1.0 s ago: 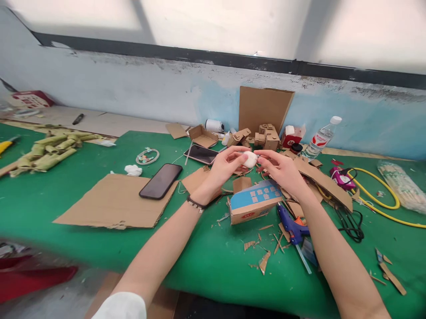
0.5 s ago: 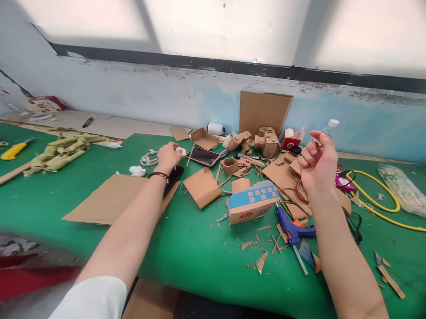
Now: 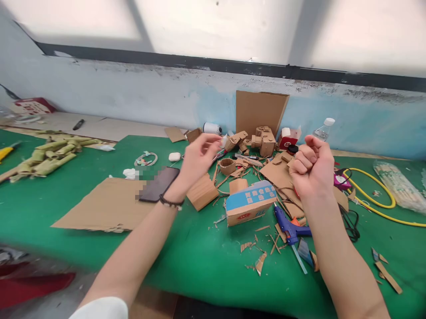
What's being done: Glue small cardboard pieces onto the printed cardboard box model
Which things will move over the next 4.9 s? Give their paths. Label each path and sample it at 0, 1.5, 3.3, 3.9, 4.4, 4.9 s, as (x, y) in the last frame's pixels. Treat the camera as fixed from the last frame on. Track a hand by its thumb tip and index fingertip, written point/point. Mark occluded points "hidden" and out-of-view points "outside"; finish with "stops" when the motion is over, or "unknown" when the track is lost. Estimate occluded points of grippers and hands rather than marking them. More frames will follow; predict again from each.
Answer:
smartphone in pale pink case: hidden (212, 159) (228, 145) (253, 135) stops
left hand: (218, 146)/(221, 141) (217, 147)/(204, 148) (239, 138)/(223, 128) (257, 152)/(235, 110) (258, 155)/(234, 109) (251, 138)/(238, 109)
right hand: (309, 133)/(310, 140) (300, 136)/(295, 148) (262, 150)/(256, 145) (266, 149)/(265, 132) (266, 148)/(266, 132) (263, 149)/(268, 130)

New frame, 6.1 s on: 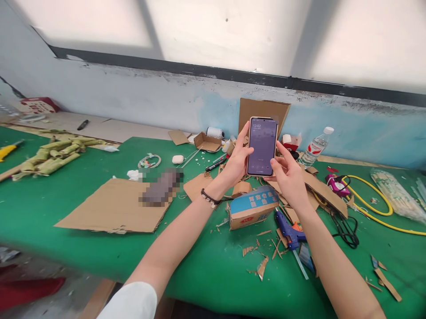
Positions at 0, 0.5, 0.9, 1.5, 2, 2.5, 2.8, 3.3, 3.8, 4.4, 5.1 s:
smartphone in pale pink case: (262, 146) (261, 147) (267, 149) (270, 149) (270, 149) (267, 148) (268, 148) (266, 149) (264, 152) stops
left hand: (257, 147)/(248, 121) (268, 154)/(247, 123) (268, 163)/(252, 121) (269, 165)/(256, 124) (269, 166)/(255, 122) (264, 156)/(254, 122) (262, 155)/(255, 122) (259, 146)/(252, 120) stops
right hand: (270, 159)/(274, 141) (268, 161)/(273, 141) (266, 168)/(286, 137) (274, 158)/(287, 135) (269, 164)/(289, 136) (262, 175)/(286, 136) (269, 167)/(288, 136) (267, 167)/(285, 136) (266, 168)/(282, 138) stops

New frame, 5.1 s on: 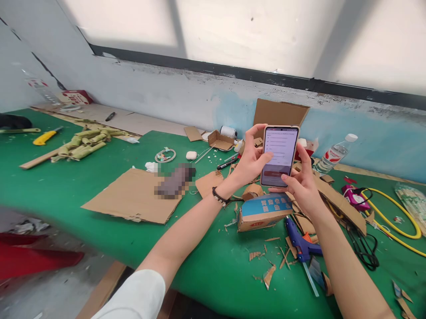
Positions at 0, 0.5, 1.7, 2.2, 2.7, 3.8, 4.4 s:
smartphone in pale pink case: (279, 157) (279, 157) (280, 157) (283, 155) (277, 163) (269, 163) (268, 163)
left hand: (277, 146)/(266, 126) (276, 143)/(266, 127) (266, 138)/(265, 127) unknown
right hand: (281, 174)/(297, 143) (281, 174)/(297, 143) (284, 170)/(299, 144) (286, 168)/(305, 142) (278, 175)/(296, 148) (268, 191)/(287, 148) (269, 187)/(287, 148)

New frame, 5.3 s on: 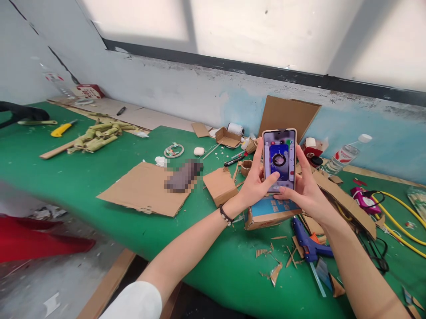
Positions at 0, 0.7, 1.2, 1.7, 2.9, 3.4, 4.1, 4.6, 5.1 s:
left hand: (282, 171)/(257, 138) (268, 162)/(261, 136) (268, 162)/(261, 135) (266, 160)/(259, 136) (269, 165)/(258, 139) stops
right hand: (279, 186)/(296, 145) (287, 183)/(296, 148) (288, 182)/(298, 148) (288, 183)/(297, 147) (287, 184)/(298, 147) (285, 182)/(298, 147) (288, 174)/(298, 147) (287, 174)/(298, 147) (283, 180)/(298, 147)

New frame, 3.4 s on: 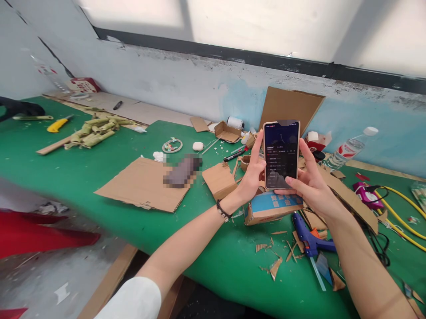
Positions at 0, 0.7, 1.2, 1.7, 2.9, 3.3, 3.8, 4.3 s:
right hand: (286, 177)/(300, 140) (289, 169)/(300, 140) (289, 168)/(300, 140) (284, 175)/(300, 140) (287, 171)/(300, 141) (283, 175)/(300, 141) (283, 175)/(300, 140) (285, 172)/(299, 141)

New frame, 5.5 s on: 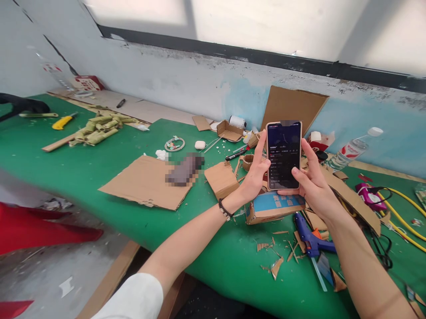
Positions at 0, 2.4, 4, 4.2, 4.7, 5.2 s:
right hand: (290, 170)/(302, 140) (293, 172)/(301, 142) (292, 172)/(302, 141) (290, 174)/(302, 141) (286, 179)/(303, 140) (285, 181)/(303, 140)

